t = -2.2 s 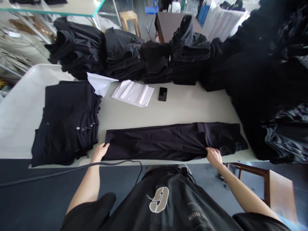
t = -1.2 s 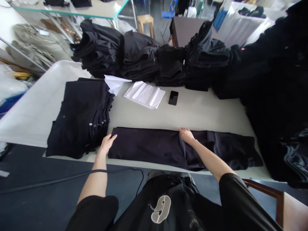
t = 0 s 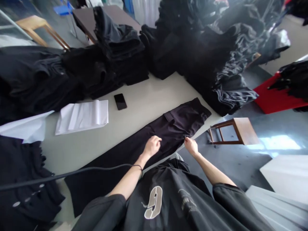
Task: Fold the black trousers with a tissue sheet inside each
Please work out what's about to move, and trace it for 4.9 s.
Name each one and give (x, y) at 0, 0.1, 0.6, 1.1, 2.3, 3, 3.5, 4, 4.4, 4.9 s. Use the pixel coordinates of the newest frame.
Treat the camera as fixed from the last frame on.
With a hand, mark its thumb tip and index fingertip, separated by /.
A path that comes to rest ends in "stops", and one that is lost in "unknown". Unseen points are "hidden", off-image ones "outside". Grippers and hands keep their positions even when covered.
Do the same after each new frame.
black trousers: (143, 145) (145, 142) (148, 140) (148, 141) (154, 142) (160, 140) stops
white tissue sheet: (29, 128) (29, 128) (29, 128) (29, 128) (29, 128) (29, 128) (29, 128) (29, 128) (24, 129) (15, 118)
left hand: (157, 143)/(160, 140) (169, 145)/(172, 140) (171, 143)/(172, 140) (173, 141)/(172, 140) (157, 163)/(164, 159) (113, 169)/(110, 161) (111, 150)/(113, 148) (83, 143)/(82, 140) (24, 138)/(21, 136) (24, 129)/(30, 128)
right hand: (186, 141)/(184, 141) (184, 140)/(182, 139) (183, 134)/(182, 132) (187, 135)/(184, 133) (192, 128)/(191, 123) (165, 132)/(163, 133) (150, 126)/(148, 126) (141, 132)/(138, 130) (143, 135)/(135, 128) (143, 135)/(135, 128)

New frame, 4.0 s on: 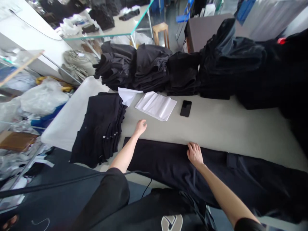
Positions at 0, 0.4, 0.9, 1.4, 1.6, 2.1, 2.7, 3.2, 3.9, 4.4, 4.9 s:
white tissue sheet: (128, 96) (128, 95) (131, 89) (135, 173) (143, 203) outside outside (186, 193) (189, 188) (181, 167) (182, 164)
left hand: (146, 124)/(146, 121) (125, 101)/(124, 99) (130, 99)/(132, 99) (147, 159)/(149, 167) (153, 194)/(156, 207) outside (159, 219)/(151, 216) (162, 183)/(166, 176) (167, 171)/(166, 169) (165, 148)/(166, 148) (183, 166)/(185, 158)
right hand: (189, 150)/(187, 144) (188, 152)/(186, 141) (188, 152)/(186, 141) (172, 135)/(166, 133) (165, 153)/(152, 154) (181, 187)/(160, 182) (180, 184)/(169, 183) (209, 180)/(208, 185) (213, 178)/(214, 186) (206, 166)/(203, 166) (205, 163)/(202, 165)

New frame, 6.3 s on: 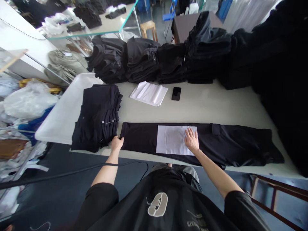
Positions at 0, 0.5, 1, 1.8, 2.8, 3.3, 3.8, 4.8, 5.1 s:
black trousers: (198, 143) (210, 148) (209, 145) (209, 144) (204, 144) (205, 144) (209, 144) (226, 140) (191, 140)
left hand: (123, 138)/(119, 137) (156, 131)/(157, 130) (172, 138)/(174, 137) (169, 131)/(171, 123) (162, 126)/(161, 126) (162, 125)/(160, 125) (180, 138)/(183, 136) (173, 135)/(177, 138) (167, 139)/(163, 137)
right hand: (186, 137)/(185, 131) (192, 137)/(188, 138) (195, 143)/(195, 143) (199, 142)/(199, 139) (199, 142)/(199, 138) (199, 142)/(199, 138) (223, 141)/(220, 137) (236, 137)/(222, 132) (205, 146)/(201, 144)

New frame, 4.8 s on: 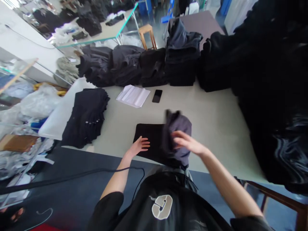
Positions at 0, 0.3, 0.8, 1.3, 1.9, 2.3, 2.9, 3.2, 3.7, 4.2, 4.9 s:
black trousers: (165, 142) (152, 141) (154, 142) (155, 141) (156, 134) stops
left hand: (142, 136)/(148, 139) (138, 140)/(138, 138) (136, 144)/(131, 141) (136, 141)/(132, 137) (160, 97)/(156, 92) (162, 96)/(156, 91) (157, 98)/(157, 91) (157, 92)/(157, 92) (157, 95)/(155, 90) (159, 102)/(155, 96) (154, 101)/(154, 100)
right hand: (176, 139)/(173, 134) (165, 147)/(163, 146) (169, 162)/(169, 155) (184, 159)/(186, 162) (187, 124)/(188, 125) stops

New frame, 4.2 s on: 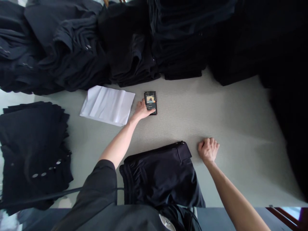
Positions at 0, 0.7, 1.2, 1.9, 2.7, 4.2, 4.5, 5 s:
left hand: (154, 111)/(145, 100) (146, 110)/(145, 108) (146, 107)/(146, 108) (146, 107)/(145, 108) (146, 105)/(145, 108) (146, 110)/(145, 109) (147, 110)/(145, 109) (146, 105)/(144, 108)

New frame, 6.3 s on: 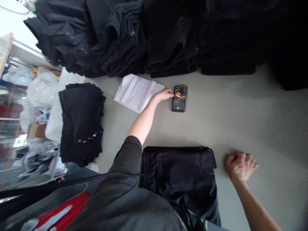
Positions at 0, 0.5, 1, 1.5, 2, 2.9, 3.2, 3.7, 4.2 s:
left hand: (173, 95)/(172, 96) (173, 96)/(172, 96) (173, 97)/(172, 96) (173, 97)/(172, 97) (174, 97)/(172, 97) (179, 108)/(174, 97) (183, 108)/(175, 96) (174, 96)/(173, 97) (174, 98)/(173, 98)

